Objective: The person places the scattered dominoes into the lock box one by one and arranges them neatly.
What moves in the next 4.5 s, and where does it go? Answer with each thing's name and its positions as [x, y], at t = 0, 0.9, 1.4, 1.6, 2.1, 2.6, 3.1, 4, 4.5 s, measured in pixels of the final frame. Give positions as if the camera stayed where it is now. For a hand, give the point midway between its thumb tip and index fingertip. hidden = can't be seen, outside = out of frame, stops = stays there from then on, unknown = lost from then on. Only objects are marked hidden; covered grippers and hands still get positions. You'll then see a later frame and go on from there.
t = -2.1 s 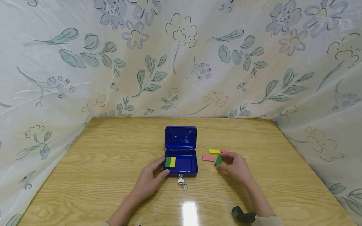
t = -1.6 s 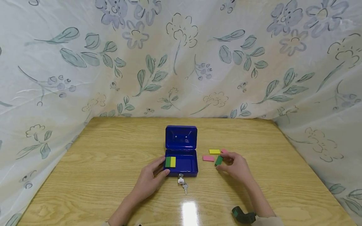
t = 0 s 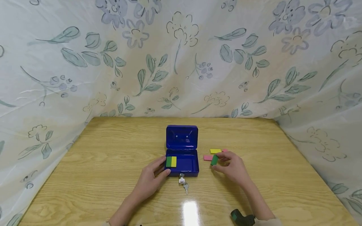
green domino: [214, 161] [209, 161] [202, 159] [200, 159] [195, 157] [192, 157] [191, 158] [186, 160] [186, 158]
right hand: [215, 162] [209, 163] [203, 161] [200, 161] [196, 159] [192, 159] [190, 161] [186, 162] [186, 159]

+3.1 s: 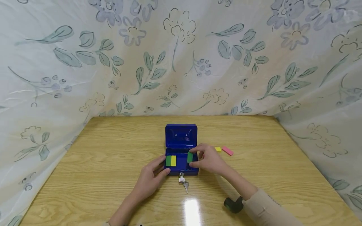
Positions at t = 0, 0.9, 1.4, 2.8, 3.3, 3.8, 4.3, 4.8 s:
green domino: [190, 157] [186, 159] [185, 157] [180, 159] stops
right hand: [190, 160] [186, 161] [186, 159] [180, 160] [181, 160] [181, 160] [181, 161] [185, 160]

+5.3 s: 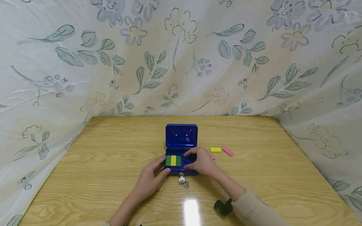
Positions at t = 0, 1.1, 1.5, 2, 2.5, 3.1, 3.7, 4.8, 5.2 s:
right hand: [185, 163] [191, 160] [195, 159] [206, 153] [224, 148] [233, 150] [230, 150] stops

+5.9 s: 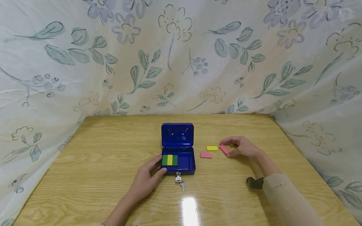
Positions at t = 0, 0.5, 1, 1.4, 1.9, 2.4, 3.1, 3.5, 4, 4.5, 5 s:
pink domino: [224, 149] [224, 149] [225, 148] [225, 148] [228, 144] [227, 145] [214, 155] [208, 157] [205, 155] [198, 156] [191, 159]
right hand: [226, 149] [225, 149] [226, 148] [226, 147] [229, 145] [228, 145] [215, 155] [208, 157] [205, 157] [198, 157] [192, 160]

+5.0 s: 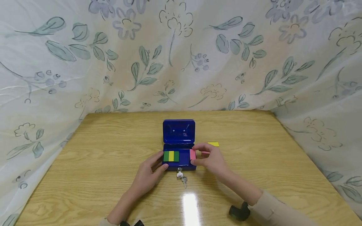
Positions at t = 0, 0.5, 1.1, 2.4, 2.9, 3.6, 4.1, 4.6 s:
pink domino: [192, 154] [188, 155] [186, 154] [181, 156] stops
right hand: [193, 155] [189, 156] [186, 154] [180, 156] stops

